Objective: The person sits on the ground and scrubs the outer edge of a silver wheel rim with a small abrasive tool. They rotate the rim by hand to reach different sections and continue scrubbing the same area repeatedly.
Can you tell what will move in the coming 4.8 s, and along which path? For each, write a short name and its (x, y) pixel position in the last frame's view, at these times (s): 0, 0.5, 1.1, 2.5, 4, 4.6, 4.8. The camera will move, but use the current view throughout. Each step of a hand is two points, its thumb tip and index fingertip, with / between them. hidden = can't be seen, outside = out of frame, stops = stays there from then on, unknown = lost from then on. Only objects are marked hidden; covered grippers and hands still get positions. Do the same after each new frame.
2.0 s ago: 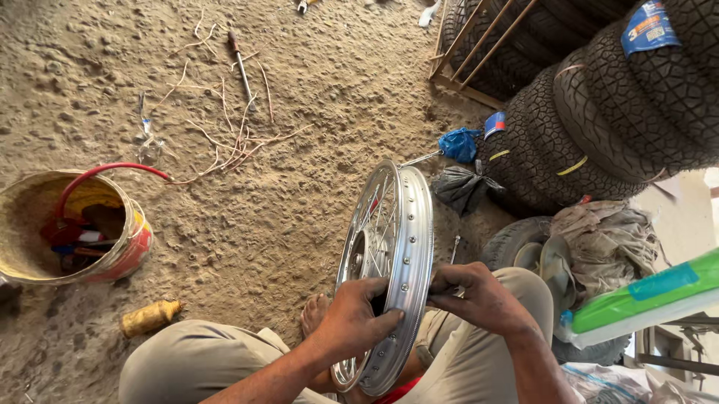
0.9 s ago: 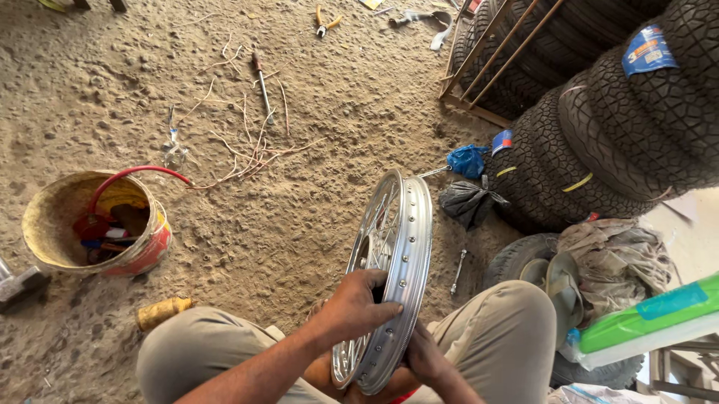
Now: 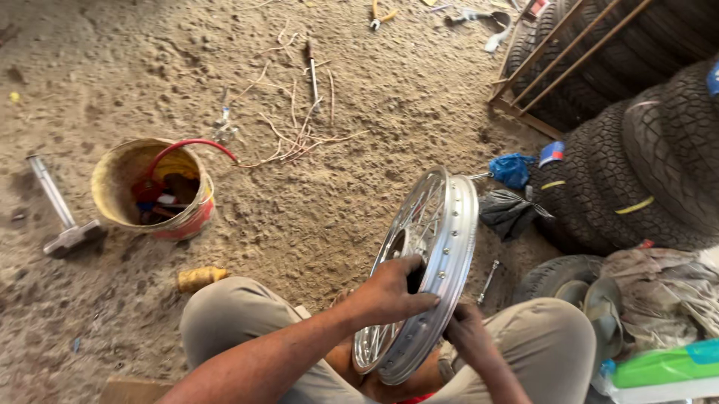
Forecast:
silver spoked wheel rim: (418, 274) (415, 275) (416, 272) (416, 267) (418, 266) (412, 270) (397, 268)
small dark abrasive tool: (468, 294) (466, 306) (473, 314) hidden hidden (426, 331) (421, 291)
left hand: (432, 302)/(430, 283) (421, 326)/(408, 290) (418, 330)/(428, 307) (428, 276)/(417, 272) (435, 275)/(430, 268) (428, 258)/(427, 268) (412, 235)/(413, 237)
right hand: (436, 313)/(430, 313) (453, 311)/(449, 296) (466, 328)/(463, 314) (430, 303)/(426, 294) (454, 264)/(449, 271) (434, 310)/(421, 300) (423, 282)/(408, 285)

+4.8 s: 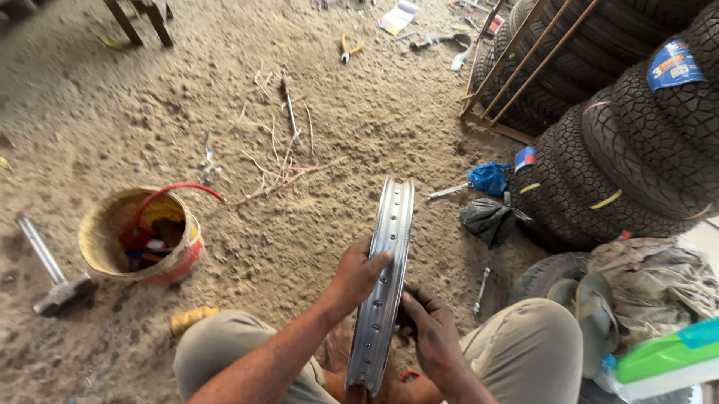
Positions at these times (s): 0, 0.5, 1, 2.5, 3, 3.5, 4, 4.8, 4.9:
silver spoked wheel rim: (381, 285) (388, 279) (393, 280) (401, 280) stops
small dark abrasive tool: (407, 305) (429, 296) (428, 267) (441, 315) (448, 274) (448, 273) (449, 289) (442, 309) (440, 308)
left hand: (391, 251)/(394, 252) (397, 277)/(388, 272) (402, 281)/(405, 286) (405, 302)/(393, 271) (409, 304)/(409, 291) (411, 304)/(409, 293) (411, 305)/(409, 291) (400, 329)/(399, 294) (400, 332)/(402, 299)
right hand: (408, 296)/(394, 301) (436, 301)/(427, 296) (432, 258)/(426, 256) (443, 315)/(441, 313) (445, 284)/(442, 267) (447, 285)/(444, 271) (437, 301)/(434, 288) (441, 308)/(436, 301) (429, 312)/(427, 302)

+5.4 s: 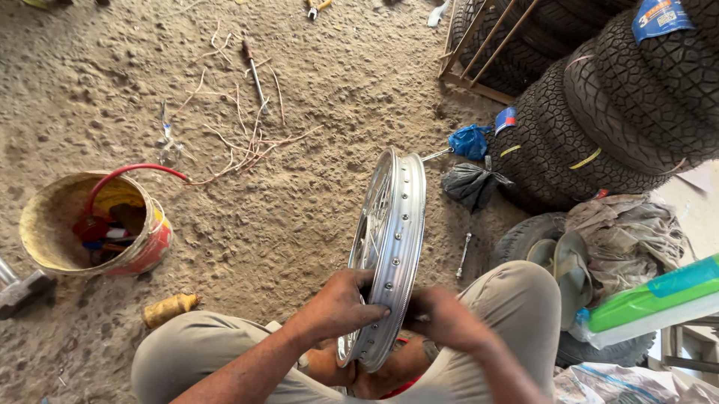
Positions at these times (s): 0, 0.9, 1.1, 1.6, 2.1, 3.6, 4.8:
small dark abrasive tool: (411, 314) (405, 316) (416, 306) (406, 281) (416, 261) hidden (415, 290)
left hand: (383, 313)/(390, 296) (381, 312)/(377, 295) (390, 306)/(386, 309) (382, 257)/(373, 254) (389, 258)/(380, 261) (390, 258)/(388, 259) (391, 274)/(379, 255)
right hand: (402, 324)/(399, 312) (392, 325)/(386, 312) (411, 320)/(416, 319) (387, 278)/(381, 284) (404, 256)/(398, 264) (407, 227)/(399, 228) (416, 287)/(415, 297)

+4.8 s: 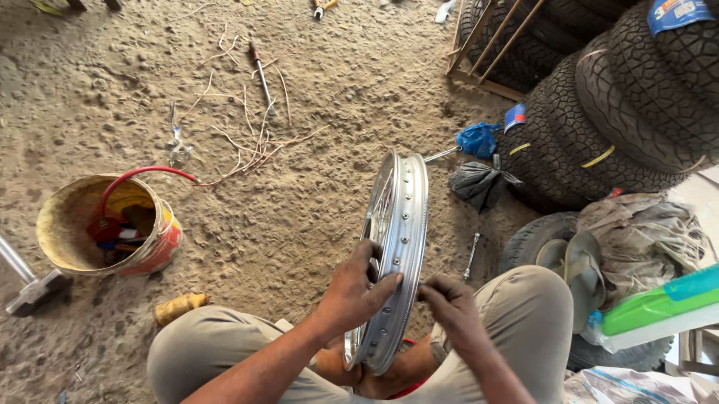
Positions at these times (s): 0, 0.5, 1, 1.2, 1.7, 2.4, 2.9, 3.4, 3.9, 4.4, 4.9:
small dark abrasive tool: (424, 294) (432, 283) (416, 326) (432, 279) (410, 338) (433, 299) (438, 284) (441, 271) (437, 258) (440, 267) hidden
left hand: (398, 278)/(387, 259) (404, 289)/(411, 280) (396, 281)/(399, 285) (400, 281)/(405, 278) (391, 269)/(397, 279) (401, 272)/(385, 250) (404, 275)/(399, 259) (401, 280)/(395, 261) (401, 279)/(395, 268) (407, 284)/(406, 272) (401, 282)/(398, 276)
right hand: (425, 291)/(424, 300) (432, 265)/(431, 277) (422, 310)/(418, 330) (436, 259)/(432, 266) (399, 335)/(404, 320) (435, 286)/(418, 275) (441, 292)/(433, 277) (432, 276)/(424, 264) (430, 263)/(426, 248) (428, 274)/(427, 264) (404, 300)/(390, 296)

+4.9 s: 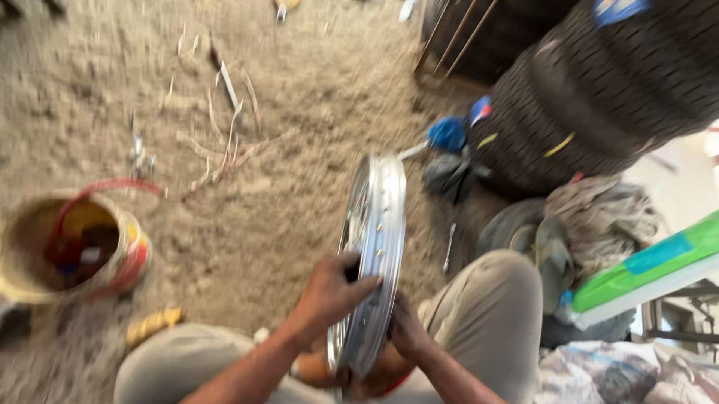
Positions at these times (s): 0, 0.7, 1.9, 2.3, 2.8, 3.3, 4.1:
small dark abrasive tool: hidden hidden hidden (408, 278) (384, 298) (394, 288) (400, 254)
left hand: (375, 280)/(372, 273) (373, 273)/(371, 266) (368, 294)/(373, 282) (373, 294)/(371, 286) (370, 286)/(365, 275) (375, 275)/(373, 279) (374, 269)/(372, 273)
right hand: (380, 296)/(367, 293) (377, 277)/(369, 285) (374, 313)/(372, 301) (399, 293)/(405, 284) (378, 305)/(373, 298) (383, 289)/(385, 295) (394, 233)/(390, 242)

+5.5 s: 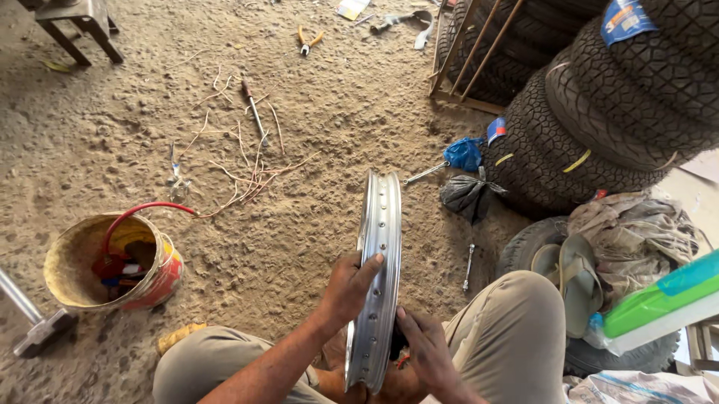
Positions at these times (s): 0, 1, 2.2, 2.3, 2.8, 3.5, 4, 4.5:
small dark abrasive tool: (399, 334) (418, 298) (424, 292) (419, 260) (401, 353) (413, 301) (428, 287) (423, 280)
left hand: (379, 256)/(382, 274) (390, 281)/(390, 283) (389, 283)/(396, 277) (388, 282)/(396, 272) (387, 280)/(391, 279) (380, 309)/(380, 285) (381, 309)/(385, 295) (381, 310)/(386, 297)
right hand: (401, 311)/(389, 325) (412, 299)/(416, 300) (425, 269)/(430, 298) (417, 232)/(408, 248) (409, 331)/(399, 348) (403, 305)/(400, 294) (414, 301)/(417, 295) (424, 291)/(423, 278)

